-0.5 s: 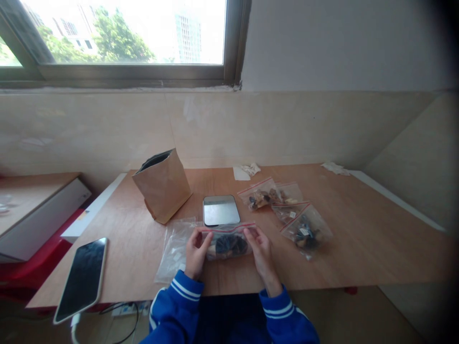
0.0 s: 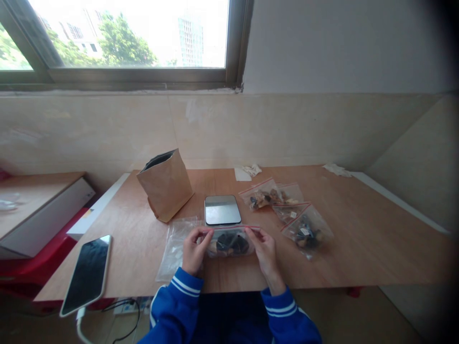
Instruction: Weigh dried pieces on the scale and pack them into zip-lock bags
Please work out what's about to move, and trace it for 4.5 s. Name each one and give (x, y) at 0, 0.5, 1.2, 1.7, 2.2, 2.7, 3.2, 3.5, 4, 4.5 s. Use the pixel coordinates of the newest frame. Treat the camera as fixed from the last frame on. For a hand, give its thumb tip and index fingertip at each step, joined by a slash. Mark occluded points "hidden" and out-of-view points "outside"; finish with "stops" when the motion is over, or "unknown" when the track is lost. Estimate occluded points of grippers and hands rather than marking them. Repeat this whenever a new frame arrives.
left hand: (212, 233)/(212, 232) (210, 234)/(212, 231) (213, 235)/(213, 234) (215, 236)/(215, 233) (217, 237)/(216, 234) (218, 238)/(219, 238) stops
right hand: (247, 230)/(244, 228) (245, 231)/(241, 230) (244, 232)/(241, 228) (239, 235)/(236, 232) (239, 235)/(236, 231) (234, 238)/(233, 238) (232, 239)/(230, 236) (231, 239)/(231, 238) (229, 239)/(227, 235) (230, 234)/(229, 240)

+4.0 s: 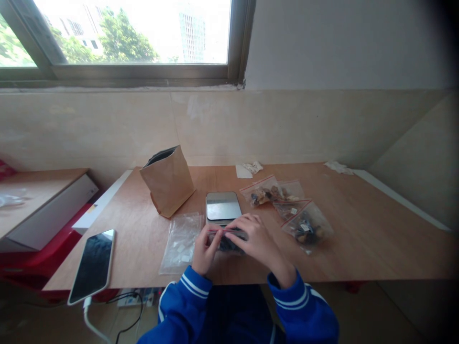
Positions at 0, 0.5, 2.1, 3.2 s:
clear zip-lock bag of dried pieces: (228, 243) (229, 243) (226, 237) (264, 206)
left hand: (221, 233)/(223, 234) (220, 234)/(221, 234) (202, 222)/(208, 227) (172, 204)/(162, 195)
right hand: (230, 233)/(228, 230) (231, 229)/(230, 235) (245, 223)/(245, 228) (267, 203)/(274, 193)

